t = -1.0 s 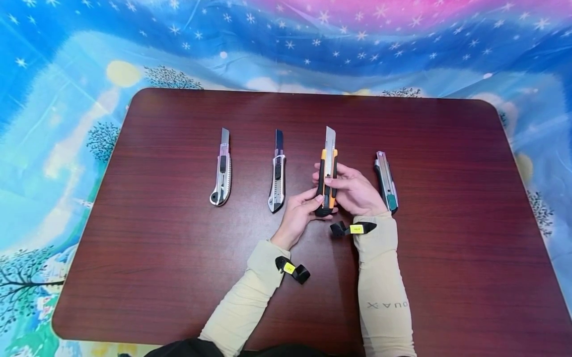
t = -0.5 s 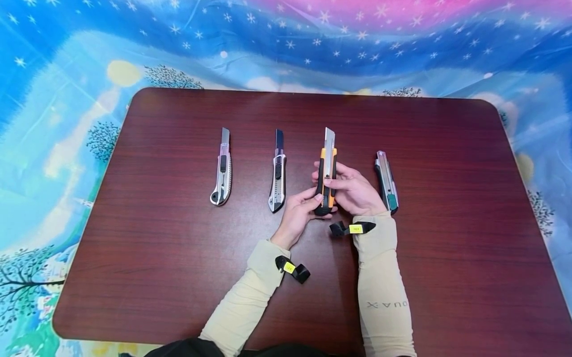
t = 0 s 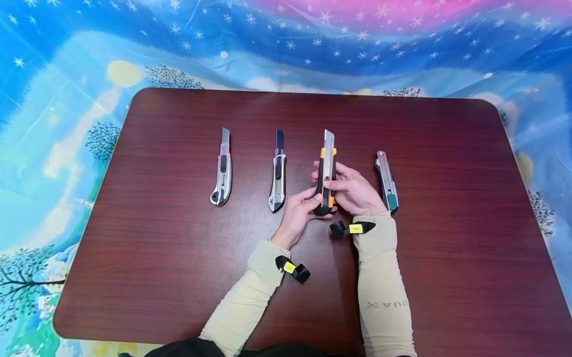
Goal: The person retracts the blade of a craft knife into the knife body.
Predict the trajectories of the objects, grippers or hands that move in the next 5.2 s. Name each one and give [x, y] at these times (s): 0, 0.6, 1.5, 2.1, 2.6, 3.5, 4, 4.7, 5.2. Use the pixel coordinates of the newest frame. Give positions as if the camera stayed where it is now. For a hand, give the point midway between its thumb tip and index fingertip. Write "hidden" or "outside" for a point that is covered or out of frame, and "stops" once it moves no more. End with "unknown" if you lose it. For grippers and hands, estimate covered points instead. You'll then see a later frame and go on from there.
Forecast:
orange and black craft knife: [327, 177] [325, 176] [326, 176] [326, 176] [326, 175] [318, 172] stops
left hand: [329, 190] [328, 190] [328, 190] [327, 190] [327, 187] [321, 183] stops

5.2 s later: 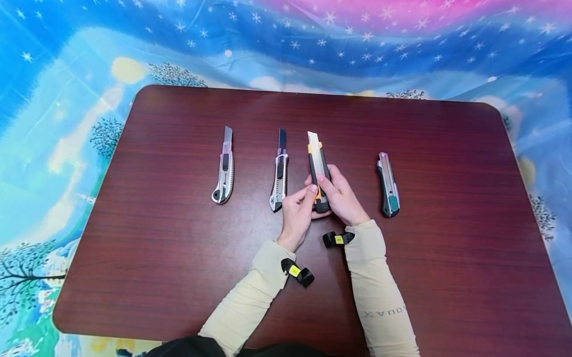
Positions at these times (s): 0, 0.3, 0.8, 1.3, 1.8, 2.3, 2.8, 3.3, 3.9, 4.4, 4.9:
orange and black craft knife: [318, 174] [318, 172] [325, 170] [326, 171] [325, 171] [328, 174] stops

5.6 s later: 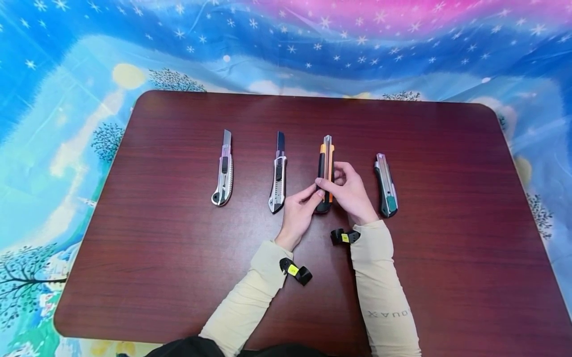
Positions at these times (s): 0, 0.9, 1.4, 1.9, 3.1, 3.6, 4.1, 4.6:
orange and black craft knife: [326, 176] [329, 178] [334, 182] [340, 187] stops
left hand: [324, 187] [329, 192] [317, 187] [283, 178] [285, 183] stops
right hand: [327, 173] [328, 176] [333, 179] [341, 187] [341, 184] [342, 181] [356, 174] [347, 181]

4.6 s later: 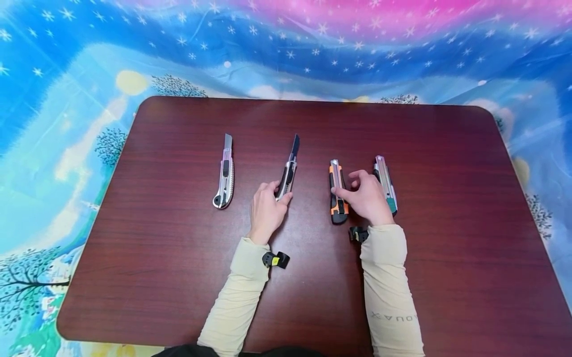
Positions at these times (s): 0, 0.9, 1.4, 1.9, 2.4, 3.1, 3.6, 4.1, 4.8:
left hand: [288, 187] [287, 181] [298, 181] stops
right hand: [346, 182] [311, 164] [300, 168] [294, 170] [292, 171] stops

